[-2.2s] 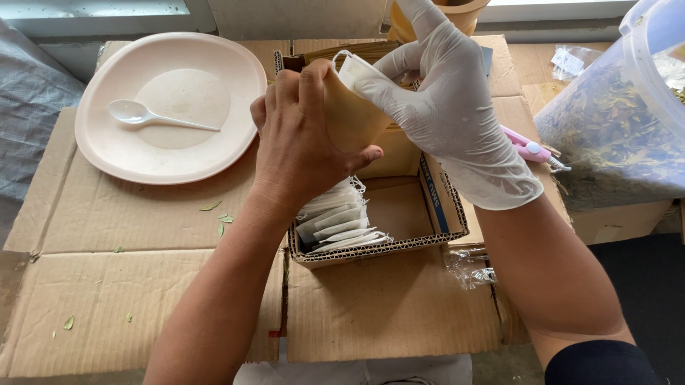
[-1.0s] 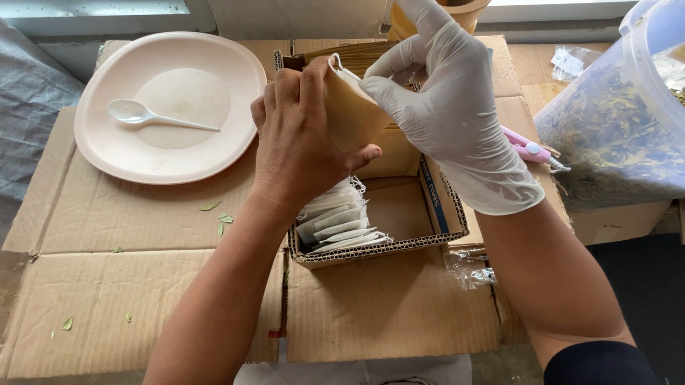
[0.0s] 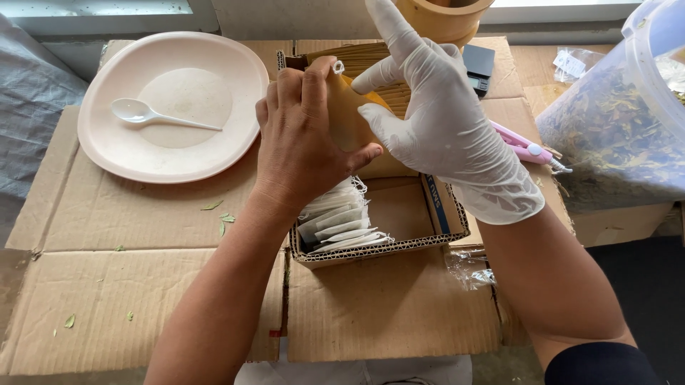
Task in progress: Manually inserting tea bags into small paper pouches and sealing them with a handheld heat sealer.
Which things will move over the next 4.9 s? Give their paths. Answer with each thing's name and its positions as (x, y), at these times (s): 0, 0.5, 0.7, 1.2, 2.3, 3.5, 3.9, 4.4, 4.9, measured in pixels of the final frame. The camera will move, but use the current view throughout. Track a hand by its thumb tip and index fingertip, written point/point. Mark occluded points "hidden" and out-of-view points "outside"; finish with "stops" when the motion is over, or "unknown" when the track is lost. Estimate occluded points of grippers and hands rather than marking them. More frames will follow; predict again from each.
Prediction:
brown paper pouch: (349, 115) (348, 116) (348, 116) (348, 112) (346, 97) (349, 103) (351, 105) (349, 101) (347, 99)
left hand: (379, 156)/(332, 67) (375, 157)/(334, 65) (379, 153)/(333, 66) (372, 150)/(332, 65) (372, 140)/(322, 63) (374, 146)/(328, 74) stops
right hand: (371, 112)/outside (365, 126)/(363, 7) (374, 117)/outside (369, 127)/(366, 15) (370, 117)/outside (369, 76)/(374, 70) (379, 78)/(371, 1) (358, 125)/(356, 14) (364, 117)/(358, 8)

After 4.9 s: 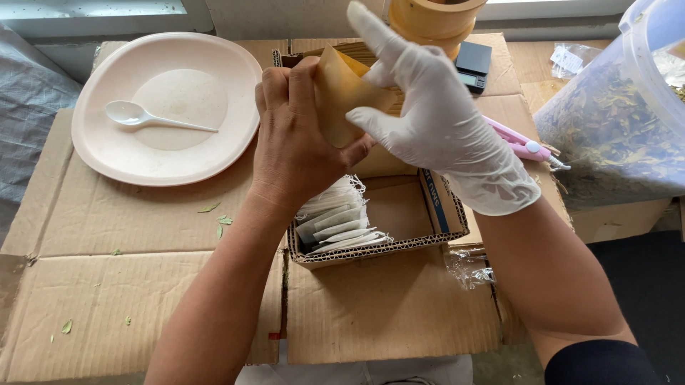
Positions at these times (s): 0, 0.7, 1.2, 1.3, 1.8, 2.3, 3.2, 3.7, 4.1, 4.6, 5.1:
brown paper pouch: (344, 98) (372, 128) (381, 147) (381, 147) (389, 142) (389, 142) (389, 142) (389, 142) (385, 147) stops
pink handheld heat sealer: (511, 137) (511, 137) (511, 137) (511, 137) (511, 137) (511, 137) (534, 136) (564, 96) (499, 121) (420, 109) (429, 70)
left hand: (368, 146)/(318, 67) (356, 117)/(326, 64) (357, 132)/(347, 107) (360, 137)/(350, 108) (361, 127)/(346, 114) (430, 152)/(416, 80) (565, 207)/(528, 146) (534, 171)/(523, 98) (440, 161)/(445, 46) (359, 146)/(350, 133) (358, 139)/(350, 136)
right hand: (361, 117)/(353, 7) (383, 96)/(374, 4) (385, 133)/(363, 56) (386, 132)/(365, 58) (370, 128)/(353, 67) (431, 125)/(419, 73) (510, 157)/(507, 115) (535, 115)/(544, 76) (452, 150)/(456, 93) (433, 130)/(422, 70) (417, 124)/(418, 47)

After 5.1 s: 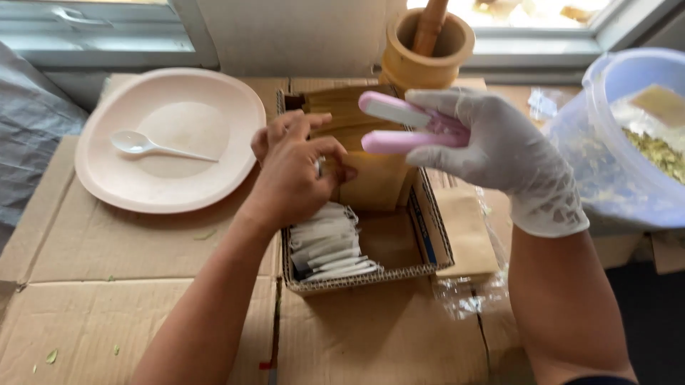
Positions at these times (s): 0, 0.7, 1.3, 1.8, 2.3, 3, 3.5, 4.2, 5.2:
pink handheld heat sealer: (417, 125) (395, 147) (396, 149) (397, 154) (396, 155) (391, 152) (388, 152) (394, 152) (389, 161)
left hand: (353, 173)/(346, 170) (354, 173)/(342, 161) (354, 171)/(345, 161) (357, 172)/(350, 165) (355, 172)/(351, 164) (350, 174)/(348, 154) (348, 172)/(347, 155) stops
right hand: (407, 163)/(408, 95) (388, 164)/(383, 130) (386, 155)/(392, 154) (388, 165)/(385, 150) (383, 168)/(384, 152) (380, 162)/(382, 152) (377, 155)/(398, 168) (387, 170)/(376, 136) (375, 167)/(373, 157)

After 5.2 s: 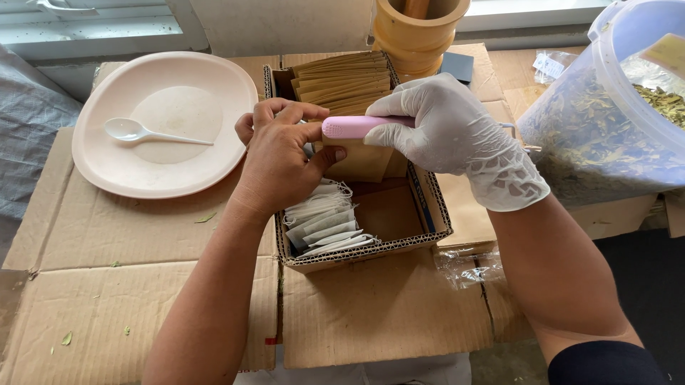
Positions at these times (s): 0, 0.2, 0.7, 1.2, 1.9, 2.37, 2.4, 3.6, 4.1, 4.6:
left hand: (344, 150)/(340, 134) (348, 150)/(335, 125) (344, 140)/(353, 115) (339, 139)/(349, 112) (343, 135)/(334, 133) (342, 137)/(335, 131) (342, 138)/(335, 130) (345, 136)/(339, 123) (340, 134)/(337, 121) (338, 133)/(334, 123)
right hand: (367, 137)/(365, 127) (367, 132)/(364, 123) (366, 131)/(364, 134) (379, 132)/(396, 149) (376, 127)/(395, 142) (374, 131)/(392, 138) (374, 131)/(396, 140) (375, 124)/(398, 133) stops

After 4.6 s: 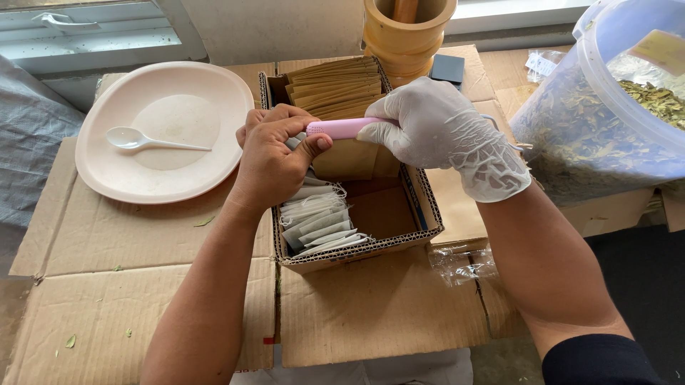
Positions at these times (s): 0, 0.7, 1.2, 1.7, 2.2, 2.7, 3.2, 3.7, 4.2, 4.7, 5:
pink handheld heat sealer: (363, 127) (360, 124) (360, 117) stops
left hand: (331, 135)/(327, 125) (327, 128)/(325, 121) (322, 117)/(319, 121) stops

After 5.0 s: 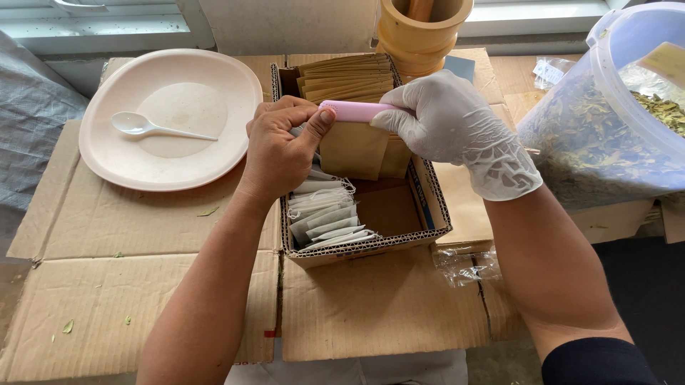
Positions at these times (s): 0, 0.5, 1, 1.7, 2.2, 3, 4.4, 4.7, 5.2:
left hand: (331, 112)/(332, 123) (332, 113)/(333, 124) (332, 113)/(333, 124) (332, 114)/(334, 123) (332, 113)/(333, 128) (332, 113)/(333, 127) (333, 114)/(333, 129) (331, 113)/(328, 110) (340, 129)/(318, 85)

